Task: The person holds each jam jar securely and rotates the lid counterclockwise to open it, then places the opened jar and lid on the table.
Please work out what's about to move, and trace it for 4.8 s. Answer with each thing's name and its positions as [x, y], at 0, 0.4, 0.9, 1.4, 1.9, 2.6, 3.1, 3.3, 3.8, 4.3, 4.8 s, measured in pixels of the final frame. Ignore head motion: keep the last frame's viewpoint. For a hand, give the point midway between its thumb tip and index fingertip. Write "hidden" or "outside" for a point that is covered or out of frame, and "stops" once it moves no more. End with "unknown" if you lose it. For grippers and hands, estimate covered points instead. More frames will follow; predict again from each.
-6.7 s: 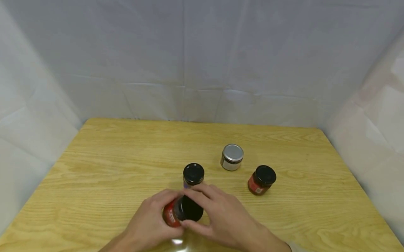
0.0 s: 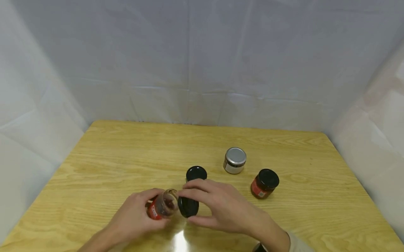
red-label glass jam jar: [162, 206] [160, 191] [161, 174] [160, 161] [160, 155] stops
black lid with white underside: [188, 204] [187, 197] [180, 192] [176, 184] [175, 179] [175, 178] [175, 178] [174, 178] [170, 173] [159, 173] [154, 178]
left hand: [167, 205] [163, 190] [162, 175] [160, 163] [160, 156] [162, 152] [162, 152] [161, 151] [145, 150] [131, 152] [130, 159]
right hand: [178, 204] [176, 197] [169, 191] [166, 183] [165, 177] [165, 177] [165, 176] [164, 176] [160, 170] [151, 171] [147, 173]

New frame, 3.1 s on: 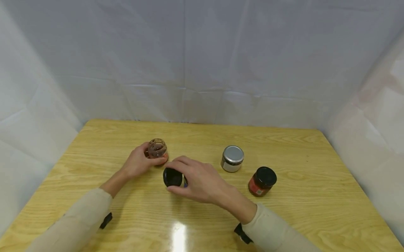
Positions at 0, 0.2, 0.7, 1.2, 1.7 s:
black lid with white underside: [173, 177] [172, 177] [167, 172] [157, 173] [152, 178]
left hand: [159, 151] [158, 150] [141, 149] [127, 152] [126, 159]
right hand: [162, 176] [162, 175] [158, 169] [148, 171] [144, 173]

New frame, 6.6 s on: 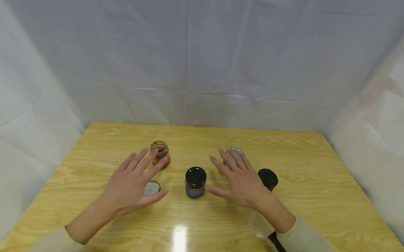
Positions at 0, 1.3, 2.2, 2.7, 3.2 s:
left hand: [163, 173] [179, 175] [192, 181] stops

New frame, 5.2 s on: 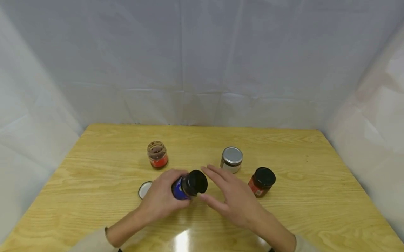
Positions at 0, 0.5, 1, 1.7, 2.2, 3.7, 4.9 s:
blue-label glass jam jar: [185, 188] [187, 192] [185, 194] [184, 196] [184, 196] [186, 201] [184, 200]
black jar lid: [197, 181] [201, 188] [201, 191] [200, 193] [200, 192] [200, 198] [202, 193]
left hand: [187, 185] [185, 189] [186, 194] [184, 194] [184, 194] [185, 199] [182, 200]
right hand: [196, 179] [189, 184] [189, 188] [189, 189] [188, 189] [188, 194] [192, 192]

